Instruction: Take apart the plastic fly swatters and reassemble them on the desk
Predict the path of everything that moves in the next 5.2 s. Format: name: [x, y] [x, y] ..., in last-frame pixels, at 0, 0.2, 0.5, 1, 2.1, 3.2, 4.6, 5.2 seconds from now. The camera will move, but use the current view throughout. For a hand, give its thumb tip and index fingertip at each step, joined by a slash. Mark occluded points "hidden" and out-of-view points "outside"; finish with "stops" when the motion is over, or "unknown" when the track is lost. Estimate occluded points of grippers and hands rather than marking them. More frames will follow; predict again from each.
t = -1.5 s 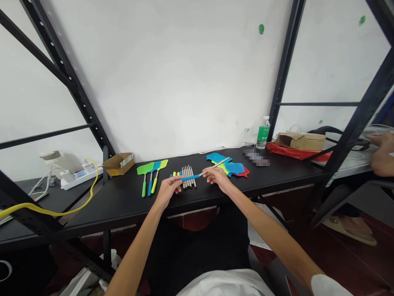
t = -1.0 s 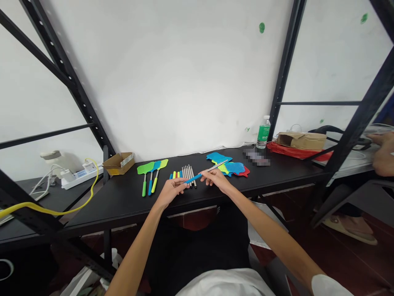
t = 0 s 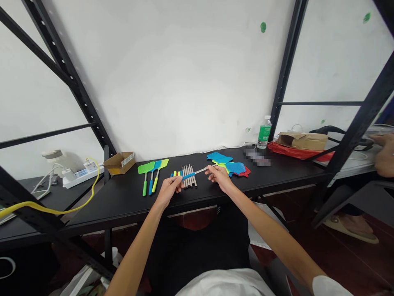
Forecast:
blue swatter head: [236, 168] [236, 168] [236, 168] [236, 168] [231, 170] [226, 157] [225, 156] [225, 160]
right hand: [207, 165]/[206, 169] [207, 166]/[208, 172] [207, 166]/[210, 174] [207, 167]/[211, 174] [232, 169]/[234, 160] [227, 157]/[231, 159] stops

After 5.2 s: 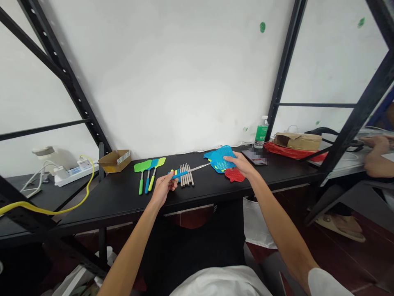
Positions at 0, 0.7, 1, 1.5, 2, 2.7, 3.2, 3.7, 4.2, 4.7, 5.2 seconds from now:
blue swatter handle: [182, 173] [181, 174] [180, 175] [179, 176] [170, 174] [127, 180] [131, 184] [131, 188] stops
metal swatter rod: [199, 167] [198, 167] [198, 168] [198, 169] [185, 163] [135, 172] [137, 175] stops
blue swatter head: [223, 159] [222, 159] [221, 160] [220, 160] [204, 149] [143, 164] stops
yellow swatter handle: [172, 171] [172, 171] [172, 171] [172, 171] [172, 171] [172, 171] [172, 171] [172, 171] [172, 171] [179, 173] [182, 172]
metal swatter rod: hidden hidden hidden hidden hidden [191, 174] [191, 174] [191, 174] [195, 173] [200, 173] [207, 160]
left hand: [174, 172]/[178, 181] [175, 173]/[177, 181] [177, 174]/[176, 182] [180, 177]/[178, 181] [172, 175]/[174, 171] [133, 179]/[134, 176] [137, 181]/[133, 180] [170, 180]/[169, 175] [174, 180]/[169, 183] [172, 178]/[171, 181] [174, 179]/[173, 178]
right hand: [223, 158]/[226, 159] [222, 158]/[223, 160] [220, 158]/[223, 161] [219, 160]/[221, 162] [219, 157]/[218, 159] [216, 160]/[215, 161] [213, 163]/[213, 164] [202, 174]/[199, 171] [198, 182]/[200, 184] [206, 178]/[210, 184] [203, 165]/[203, 171]

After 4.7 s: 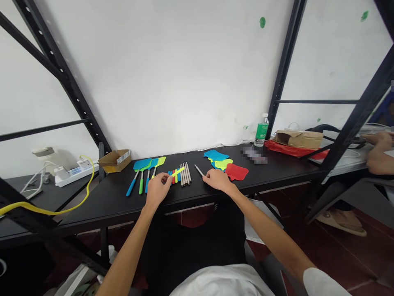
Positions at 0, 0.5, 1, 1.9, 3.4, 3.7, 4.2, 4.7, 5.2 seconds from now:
yellow swatter handle: [177, 173] [180, 172] [183, 175] [169, 171] [165, 168] [165, 168] [171, 171] [178, 175] [179, 176]
metal swatter rod: [200, 172] [207, 159] [212, 162] [179, 145] [165, 142] [165, 142] [176, 147] [194, 157] [196, 159]
yellow swatter head: [222, 164] [222, 164] [222, 164] [222, 164] [215, 166] [214, 160] [224, 145] [228, 147] [224, 142]
left hand: [171, 177]/[171, 180] [174, 179]/[173, 178] [176, 182]/[176, 179] [170, 177]/[174, 178] [168, 176]/[170, 175] [168, 176]/[170, 176] [171, 178]/[174, 177] [175, 181]/[180, 183] [175, 181]/[180, 183]
right hand: [205, 177]/[210, 183] [203, 165]/[203, 170] [199, 168]/[198, 171] [202, 169]/[200, 168] [216, 170]/[217, 166] [218, 163]/[216, 163] [231, 152]/[231, 150] [229, 151]/[233, 146] [226, 149]/[228, 144]

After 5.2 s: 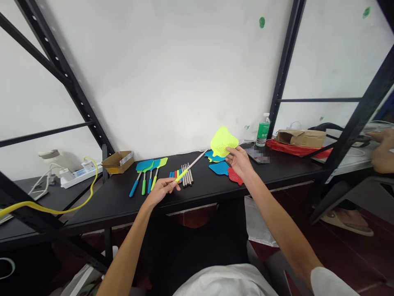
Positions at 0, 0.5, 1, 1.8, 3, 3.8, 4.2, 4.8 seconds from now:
yellow swatter handle: [180, 177] [181, 177] [182, 178] [183, 179] [175, 177] [131, 185] [130, 187] [128, 190]
metal swatter rod: [197, 160] [198, 161] [199, 164] [199, 164] [188, 168] [136, 176] stops
yellow swatter head: [224, 142] [224, 141] [224, 141] [221, 144] [206, 155] [142, 165] [137, 166] [137, 166]
left hand: [177, 182]/[182, 184] [178, 182]/[182, 184] [178, 183]/[180, 188] [179, 186]/[182, 187] [175, 179]/[177, 176] [130, 188]/[134, 184] [144, 178]/[145, 177] [170, 182]/[170, 181]
right hand: [227, 149]/[229, 145] [225, 149]/[230, 142] [225, 149]/[229, 142] [223, 152]/[228, 144] [211, 164]/[212, 156] [208, 172]/[205, 162] [197, 182]/[192, 174] [197, 180]/[196, 180]

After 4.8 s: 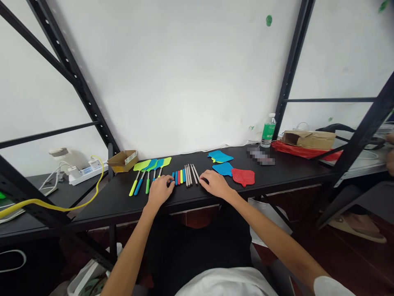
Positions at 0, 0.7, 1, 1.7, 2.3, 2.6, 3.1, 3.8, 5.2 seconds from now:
blue swatter handle: [173, 176] [172, 176] [173, 175] [184, 178] [183, 180] [182, 181] [174, 175] [167, 177] [177, 179]
metal swatter rod: [196, 173] [205, 174] [210, 166] [211, 166] [209, 168] [205, 171] [184, 156] [169, 152] [192, 166]
blue swatter head: [223, 169] [223, 169] [223, 169] [223, 169] [223, 169] [223, 169] [219, 169] [212, 171] [216, 150]
left hand: [173, 182]/[174, 180] [168, 180]/[171, 175] [167, 180]/[170, 176] [179, 183]/[184, 177] [183, 182]/[188, 178] [184, 183]/[189, 176] [176, 175]/[179, 172] [169, 172]/[172, 171] [181, 177]/[182, 183]
right hand: [201, 180]/[199, 180] [209, 181]/[211, 184] [208, 172]/[210, 174] [208, 165]/[204, 168] [203, 169]/[199, 170] [199, 175]/[194, 174] [216, 173]/[223, 168] [217, 164]/[218, 169] [220, 152]/[221, 157]

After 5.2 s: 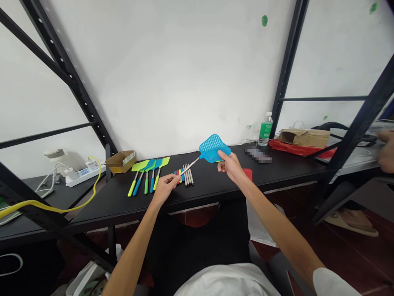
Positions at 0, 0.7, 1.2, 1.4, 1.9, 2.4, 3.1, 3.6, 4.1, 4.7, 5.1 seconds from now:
blue swatter handle: [175, 178] [177, 180] [176, 181] [177, 180] [174, 183] [162, 174] hidden hidden hidden hidden hidden
metal swatter rod: [190, 165] [192, 168] [191, 169] [191, 169] [192, 174] [167, 157] [168, 169] stops
blue swatter head: [214, 149] [216, 150] [213, 152] [213, 152] [214, 162] [171, 139] [174, 160] stops
metal swatter rod: [191, 175] [191, 175] [191, 175] [191, 175] [191, 175] [191, 175] [191, 175] [193, 173] [201, 172] [215, 165] [211, 167]
left hand: [180, 177]/[181, 183] [182, 178]/[181, 185] [182, 178]/[181, 186] [182, 177]/[181, 186] [183, 181]/[182, 186] [165, 175]/[166, 168] [168, 179]/[170, 176] [176, 181]/[176, 181] [173, 184]/[174, 176] [172, 179]/[174, 173] [174, 180]/[177, 176]
right hand: [218, 151]/[219, 156] [218, 153]/[221, 161] [215, 157]/[217, 164] [215, 157]/[217, 163] [217, 157]/[216, 160] [214, 158]/[215, 157] [197, 185]/[192, 176] [198, 182]/[200, 183] [207, 180]/[206, 179] [208, 174]/[209, 175] [209, 163]/[203, 170]

